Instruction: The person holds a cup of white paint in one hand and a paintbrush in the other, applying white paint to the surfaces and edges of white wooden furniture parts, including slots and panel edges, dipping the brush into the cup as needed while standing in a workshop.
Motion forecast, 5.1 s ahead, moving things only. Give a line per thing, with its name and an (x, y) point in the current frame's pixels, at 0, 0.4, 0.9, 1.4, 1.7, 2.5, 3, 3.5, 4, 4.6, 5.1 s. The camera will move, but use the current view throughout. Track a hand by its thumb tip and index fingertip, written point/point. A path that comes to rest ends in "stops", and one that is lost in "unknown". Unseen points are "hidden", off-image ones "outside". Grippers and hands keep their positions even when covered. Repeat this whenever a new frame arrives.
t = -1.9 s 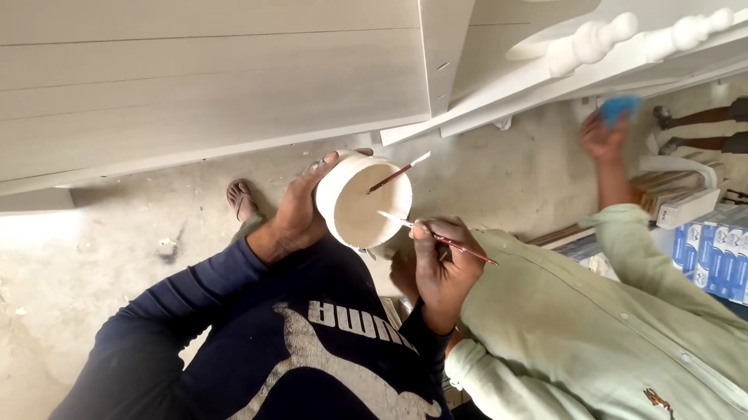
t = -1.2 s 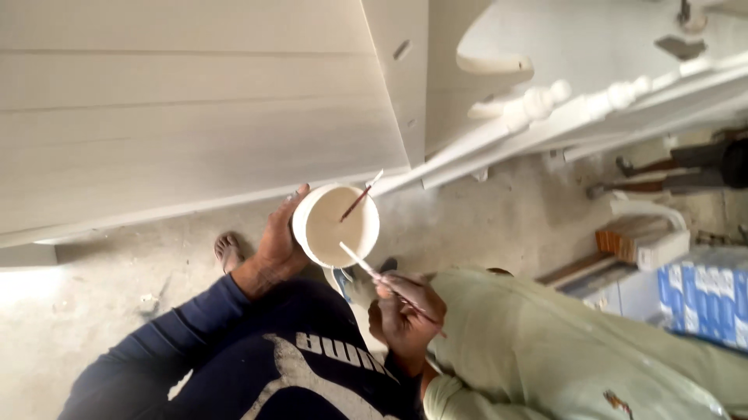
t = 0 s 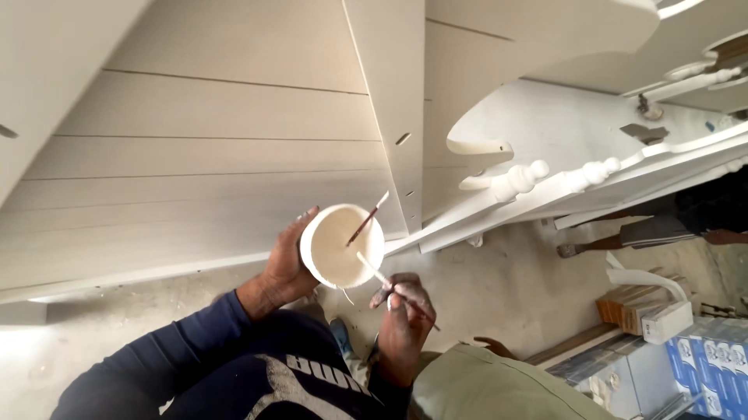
white paint cup: (342, 246) (327, 238) (309, 253) (309, 258) (311, 260) (310, 258) stops
red-handled paintbrush with a long white tip: (397, 292) (416, 274) (411, 229) (412, 228) (411, 228) (398, 235) (396, 231) (392, 233) (396, 232) (400, 231) (406, 234)
thin red paintbrush with a short white end: (367, 219) (350, 208) (333, 224) (335, 231) stops
left hand: (309, 211)/(345, 221) (293, 204)/(324, 206) (273, 216)/(308, 225) (278, 218)/(306, 228) (280, 219)/(309, 231) (281, 218)/(313, 230) (281, 217)/(311, 228) stops
right hand: (393, 300)/(398, 286) (412, 280)/(421, 264) (402, 224)/(414, 214) (403, 217)/(414, 210) (402, 213)/(414, 206) (392, 217)/(402, 210) (390, 216)/(403, 208) (387, 215)/(397, 210) (390, 214)/(401, 210) (395, 214)/(405, 210) (399, 217)/(411, 209)

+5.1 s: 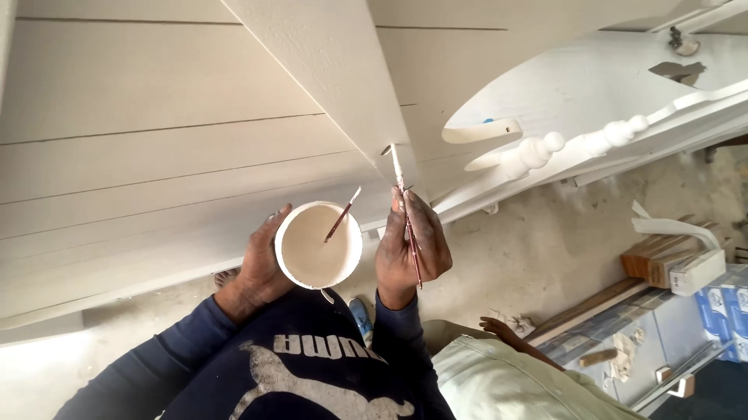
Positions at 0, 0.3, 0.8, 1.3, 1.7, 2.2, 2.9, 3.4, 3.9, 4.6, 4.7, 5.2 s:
red-handled paintbrush with a long white tip: (408, 217) (417, 211) (425, 210) (422, 212) (423, 213) (417, 214) (406, 216) (392, 209) (389, 206) (395, 204) (403, 217) (357, 241)
right hand: (399, 199)/(410, 190) (408, 199)/(415, 186) (417, 195)/(417, 188) (408, 197)/(418, 193) (410, 194)/(419, 192) (406, 195)/(415, 191) (397, 196)/(404, 191) (385, 190)/(389, 184) (381, 192)/(385, 183) (389, 192)/(391, 180) (395, 199)/(399, 192) (335, 235)/(342, 232)

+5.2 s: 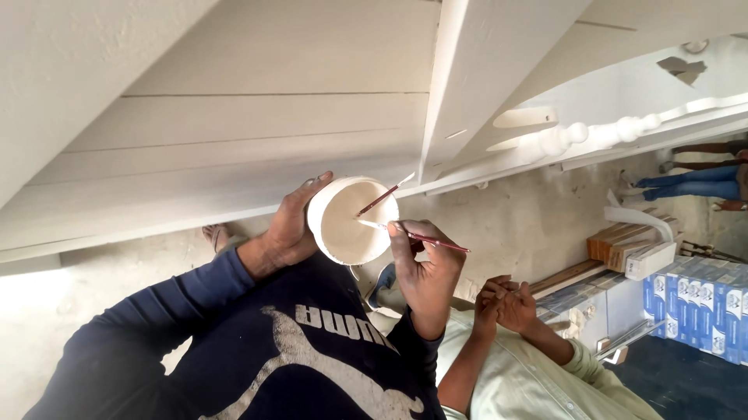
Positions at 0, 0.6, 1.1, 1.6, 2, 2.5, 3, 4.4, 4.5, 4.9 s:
white paint cup: (353, 220) (353, 222) (353, 221) (346, 217) (329, 220) (312, 233) (326, 237) (312, 231) (312, 231) (306, 226)
red-handled paintbrush with a long white tip: (414, 236) (397, 235) (439, 264) (429, 274) (456, 256) (458, 231) stops
thin red paintbrush with a short white end: (386, 195) (386, 199) (385, 195) (377, 189) (359, 190) (337, 199) (347, 203) (333, 196) (333, 194) (327, 191)
left hand: (324, 176)/(351, 185) (325, 176)/(351, 184) (324, 175)/(349, 183) (316, 173)/(342, 182) (298, 176)/(332, 184) (285, 186)/(329, 194) (301, 189)/(356, 193) (288, 187)/(340, 188) (288, 184)/(341, 187) (282, 183)/(328, 183)
right hand: (391, 225)/(398, 223) (376, 229)/(379, 225) (432, 258)/(429, 251) (422, 274)/(419, 264) (464, 265)/(456, 247) (458, 238)/(458, 221) (450, 227)/(456, 212) (451, 221)/(452, 210) stops

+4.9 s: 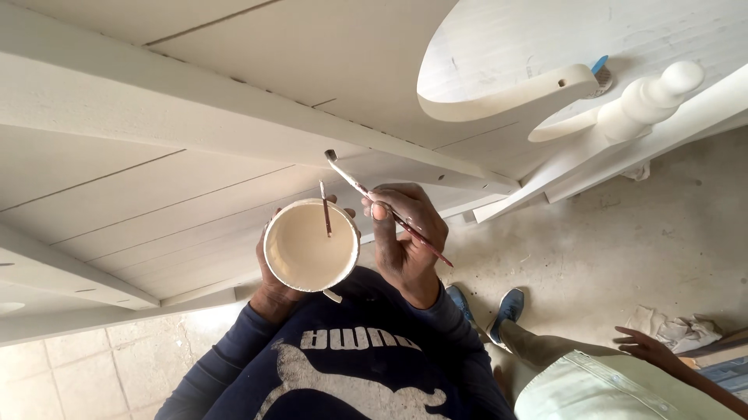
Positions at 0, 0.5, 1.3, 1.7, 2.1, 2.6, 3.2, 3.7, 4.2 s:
white paint cup: (311, 245) (318, 244) (314, 235) (325, 231) (348, 229) (344, 227) stops
red-handled paintbrush with a long white tip: (390, 211) (401, 213) (395, 205) (415, 213) (398, 255) (372, 253) (393, 267) (390, 220) (354, 196)
thin red paintbrush with a short white end: (325, 209) (331, 208) (329, 197) (341, 196) (368, 195) stops
left hand: (274, 213)/(329, 202) (280, 212)/(338, 202) (272, 206)/(320, 197) (282, 204)/(320, 196) (307, 199)/(343, 194) (304, 195)/(344, 190) (313, 190)/(340, 191) (312, 189)/(344, 191) (311, 191)/(335, 193)
right hand: (374, 205)/(377, 191) (386, 202)/(389, 190) (378, 190)/(382, 180) (406, 207)/(408, 194) (376, 245)/(385, 241) (354, 244)/(362, 239) (384, 266)/(385, 256) (381, 225)/(398, 205) (345, 182)/(350, 170)

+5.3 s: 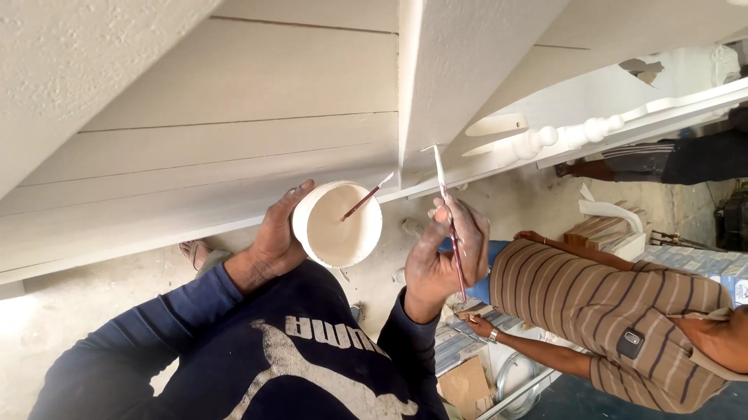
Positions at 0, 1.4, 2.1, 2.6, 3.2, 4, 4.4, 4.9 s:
white paint cup: (338, 224) (339, 221) (337, 223) (337, 223) (322, 223) (326, 241) (304, 243) (296, 243)
red-handled paintbrush with a long white tip: (450, 223) (450, 223) (457, 224) (454, 224) (468, 243) (487, 222) (426, 228) (437, 222)
thin red paintbrush with a short white end: (367, 197) (368, 194) (366, 195) (366, 196) (349, 194) (340, 209) (309, 208) (301, 204)
left hand: (305, 184)/(332, 192) (306, 182)/(330, 188) (305, 184)/(330, 189) (305, 184)/(330, 190) (291, 184)/(324, 191) (309, 198)/(355, 198) (292, 217)/(324, 191) (283, 211)/(313, 188)
right hand: (446, 207)/(452, 196) (443, 208)/(452, 199) (451, 208)/(459, 200) (444, 205)/(454, 198) (468, 242)/(471, 230) (503, 192)/(491, 204) (440, 195)/(412, 218) (447, 188)/(422, 207)

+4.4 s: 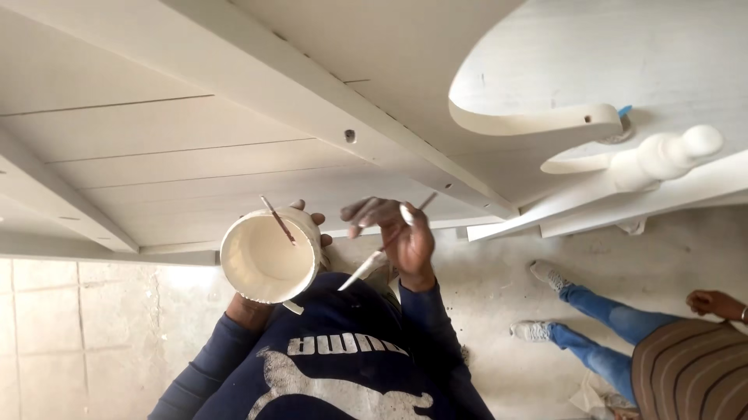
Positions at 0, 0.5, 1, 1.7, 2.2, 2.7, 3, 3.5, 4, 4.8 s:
white paint cup: (271, 254) (266, 253) (264, 251) (262, 255) (275, 252) (316, 250) (345, 253) (326, 237) (282, 217) (322, 233)
red-handled paintbrush with a long white tip: (387, 243) (390, 236) (420, 226) (405, 254) (408, 255) (448, 272) (456, 276) (441, 259) (415, 253) (440, 271)
thin red paintbrush with a short white end: (278, 220) (274, 217) (277, 214) (274, 218) (287, 217) (339, 220) (370, 227) (353, 212) (302, 195) (346, 206)
left hand: (253, 229)/(301, 204) (248, 223)/(294, 202) (243, 217)/(295, 202) (237, 220)/(293, 207) (260, 220)/(307, 206) (293, 204)/(349, 208) (321, 209)/(366, 219) (305, 200)/(354, 209) (299, 186)/(322, 188) (308, 191)/(357, 204)
right hand: (410, 203)/(365, 230) (410, 194)/(362, 216) (458, 181)/(396, 213) (443, 214)/(383, 229) (447, 222)/(395, 232) (494, 258)/(455, 246) (501, 273)/(468, 261) (475, 264)/(466, 253) (451, 249)/(421, 240) (458, 279)/(448, 265)

